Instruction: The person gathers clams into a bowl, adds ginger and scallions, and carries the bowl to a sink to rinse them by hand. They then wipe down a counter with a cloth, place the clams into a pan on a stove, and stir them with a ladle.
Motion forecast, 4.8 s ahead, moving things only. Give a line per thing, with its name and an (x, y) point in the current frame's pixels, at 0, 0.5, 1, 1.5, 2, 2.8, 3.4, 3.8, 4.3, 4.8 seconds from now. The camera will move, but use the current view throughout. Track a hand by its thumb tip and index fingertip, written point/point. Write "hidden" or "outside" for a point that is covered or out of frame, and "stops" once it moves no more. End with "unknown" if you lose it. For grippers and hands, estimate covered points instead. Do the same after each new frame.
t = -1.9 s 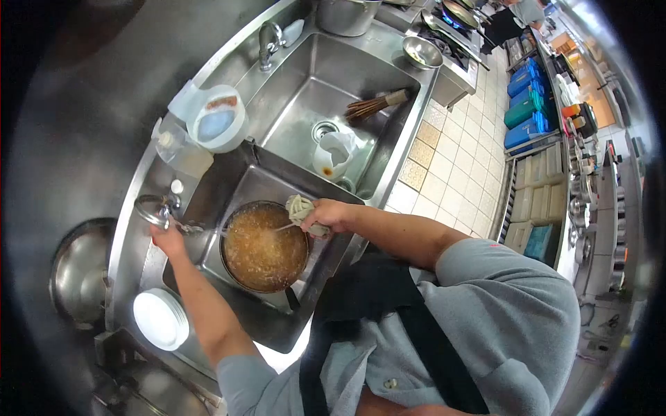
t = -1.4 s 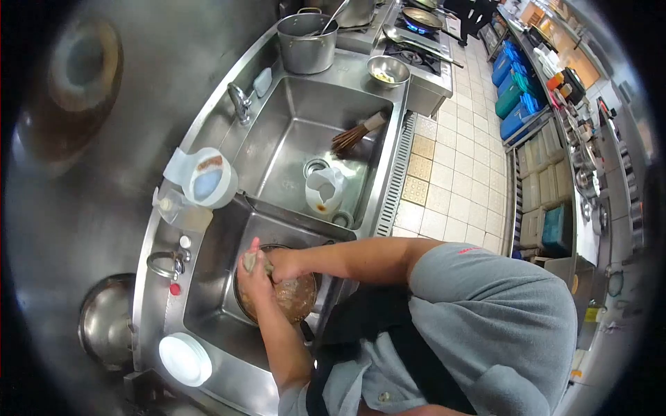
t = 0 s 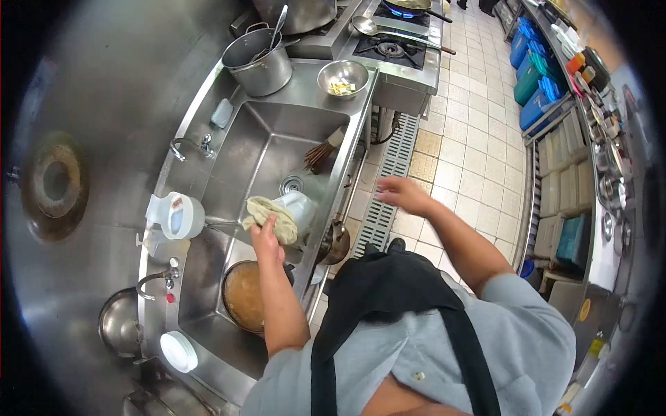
pale yellow-green cloth: (271, 218) (290, 104) (297, 78) (306, 69) stops
left hand: (271, 215)/(266, 211) (292, 98)/(275, 98) (313, 78)/(308, 76) (307, 61)/(302, 62) (421, 59)/(418, 56) (486, 65)/(482, 68) (449, 92)/(447, 96) (432, 88)/(432, 95) (391, 63)/(384, 69) (391, 41)/(382, 42)
right hand: (381, 199)/(379, 184) (482, 214)/(481, 214) (469, 240)/(468, 241) (494, 191)/(493, 192) (506, 174)/(504, 176) (521, 167)/(520, 170) (547, 124)/(546, 126) (535, 108)/(533, 109) (529, 73)/(528, 76) (518, 81)/(516, 83)

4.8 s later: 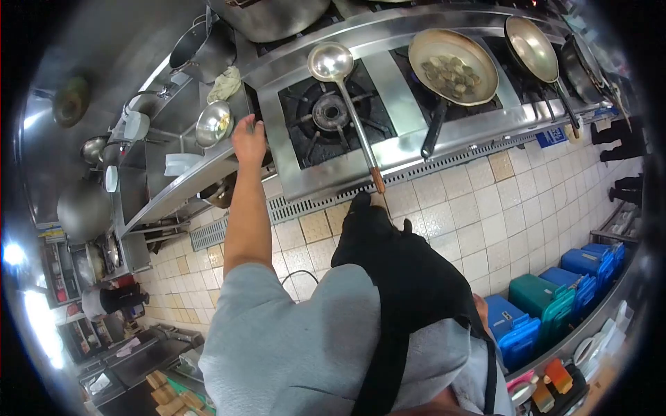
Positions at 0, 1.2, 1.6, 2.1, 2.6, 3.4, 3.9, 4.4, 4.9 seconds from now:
pale yellow-green cloth: (225, 84) (254, 16) (532, 197) (554, 258) (561, 310) (595, 312) (594, 313) (595, 316) (610, 284)
left hand: (259, 122)/(251, 117) (216, 9)/(217, 10) (537, 173)/(542, 158) (563, 202)/(563, 200) (602, 207)/(600, 206) (556, 173)/(552, 171) (611, 165)/(607, 163) (610, 179)/(607, 178) (608, 180)/(607, 180)
right hand: (470, 298)/(469, 295) (404, 298)/(403, 303) (498, 281)/(503, 274) (571, 277)/(569, 273) (584, 322)/(582, 318) (612, 308)/(603, 323) (615, 294)/(609, 312) (613, 315)/(611, 325) (627, 277)/(628, 280)

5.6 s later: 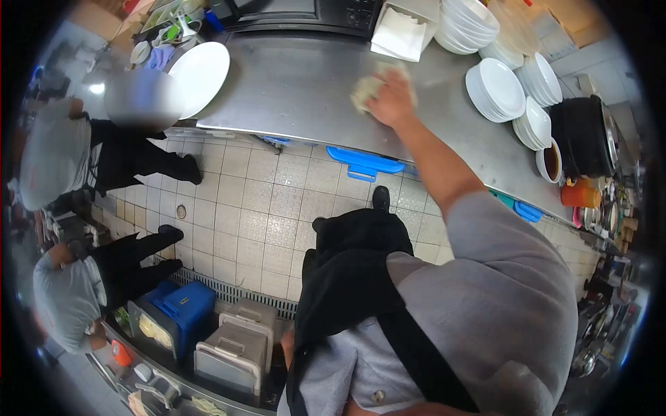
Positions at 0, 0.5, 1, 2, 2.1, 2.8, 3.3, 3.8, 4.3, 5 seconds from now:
pale yellow-green cloth: (379, 88) (351, 127) (525, 184) (563, 188) (557, 185) (555, 194) (555, 194) (555, 194) hidden hidden
long steel ladle with wooden grip: (435, 406) (435, 406) (435, 406) (435, 406) (435, 406) (435, 406) (435, 406) outside outside (507, 399)
left hand: (296, 328)/(292, 325) (285, 282)/(281, 277) (325, 233)/(322, 232) (366, 216)/(366, 211) (372, 220)/(373, 216) (440, 190)/(437, 193) (485, 230)/(484, 228) (494, 232)/(494, 229) (537, 267)/(535, 264) (529, 265)/(526, 264)
right hand: (374, 101)/(378, 78) (356, 146)/(344, 130) (531, 189)/(538, 178) (567, 196)/(572, 192) (565, 195)/(572, 191) (417, 326)/(414, 328) (447, 374)/(439, 371) (456, 405)/(456, 404) (494, 397)/(487, 400) (520, 385)/(514, 387)

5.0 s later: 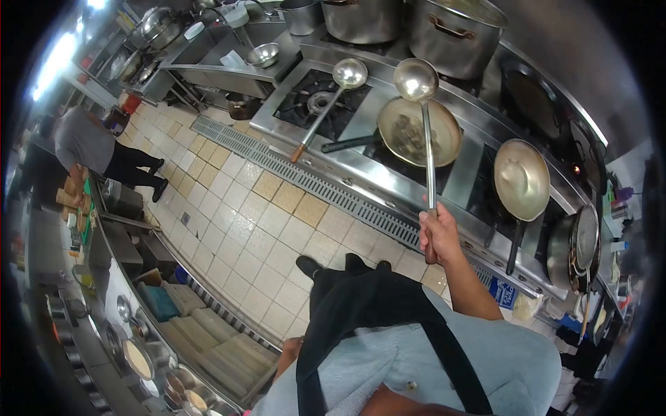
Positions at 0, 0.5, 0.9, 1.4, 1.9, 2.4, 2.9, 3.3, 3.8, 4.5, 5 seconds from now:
long steel ladle with wooden grip: (326, 109) (326, 109) (326, 109) (326, 109) (343, 115) (324, 96) (423, 177) (400, 167) (399, 182) (433, 174) (406, 171)
long steel ladle with wooden grip: (429, 151) (334, 89) (311, 30) (305, 13) hidden hidden hidden hidden hidden hidden hidden
left hand: (303, 336)/(303, 334) (236, 264)/(239, 264) (229, 268)/(232, 268) (232, 266)/(231, 263) (196, 220)/(200, 220) (201, 192)/(204, 191) (244, 238)/(245, 238) (239, 226)/(241, 226) (247, 224)/(249, 222) stops
right hand: (422, 215)/(423, 199) (305, 135)/(308, 128) (285, 60)/(294, 44) (285, 18)/(294, 12) (310, 155)/(320, 152) (279, 136)/(288, 136) (385, 201)/(411, 194) (388, 182)/(389, 184) (364, 224)/(392, 208) (401, 201)/(424, 191) (390, 195)/(399, 185)

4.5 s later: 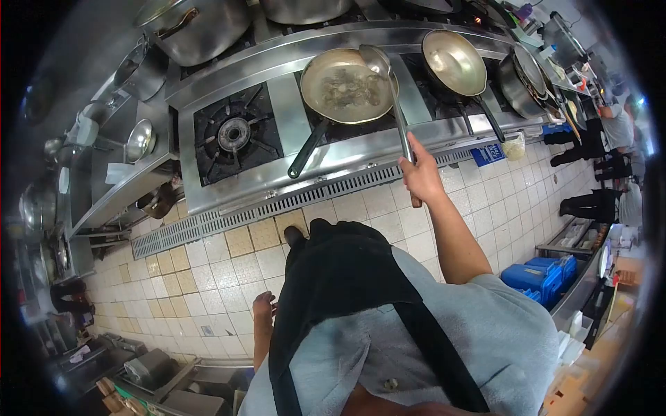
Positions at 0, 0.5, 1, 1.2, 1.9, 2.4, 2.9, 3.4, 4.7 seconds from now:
long steel ladle with wooden grip: (398, 114) (380, 132) (378, 147) (376, 140) (391, 119) (387, 130) (397, 112) (379, 125) (422, 113)
right hand: (401, 161)/(409, 137) (401, 166)/(393, 150) (404, 202)/(404, 169) (399, 194)/(399, 164) (396, 165)/(404, 141) (401, 174)/(400, 151) (404, 161)/(411, 133) (395, 170)/(396, 145) (428, 150)/(431, 136)

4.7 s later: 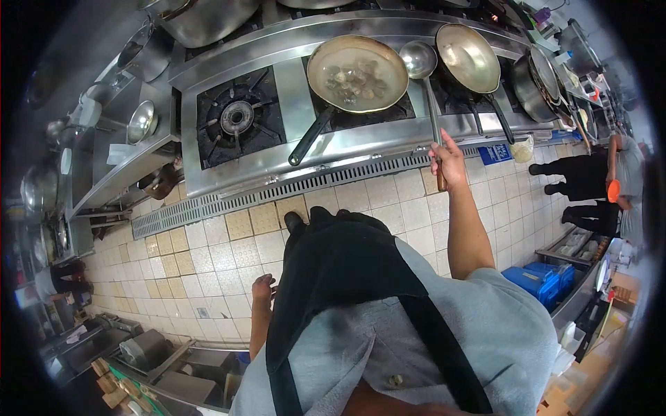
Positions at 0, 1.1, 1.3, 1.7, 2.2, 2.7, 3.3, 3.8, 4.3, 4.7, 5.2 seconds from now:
long steel ladle with wooden grip: (432, 107) (426, 111) (426, 111) (426, 111) (424, 106) (438, 107) (440, 105) (400, 120) (357, 140) (315, 132) (170, 101)
left hand: (272, 277)/(271, 274) (251, 273)/(253, 270) (244, 279)/(246, 276) (249, 308)/(248, 303) (260, 275)/(261, 273) (266, 275)/(266, 272) (271, 270)/(269, 268) (272, 276)/(270, 273) (255, 270)/(256, 267) (221, 263)/(224, 261) (207, 269)/(210, 269)
right hand: (435, 145)/(439, 131) (391, 271)/(392, 272) (388, 252)/(389, 251) (426, 197)/(436, 189) (429, 163)/(434, 159) (426, 177)/(429, 170) (436, 168)/(441, 144) unknown

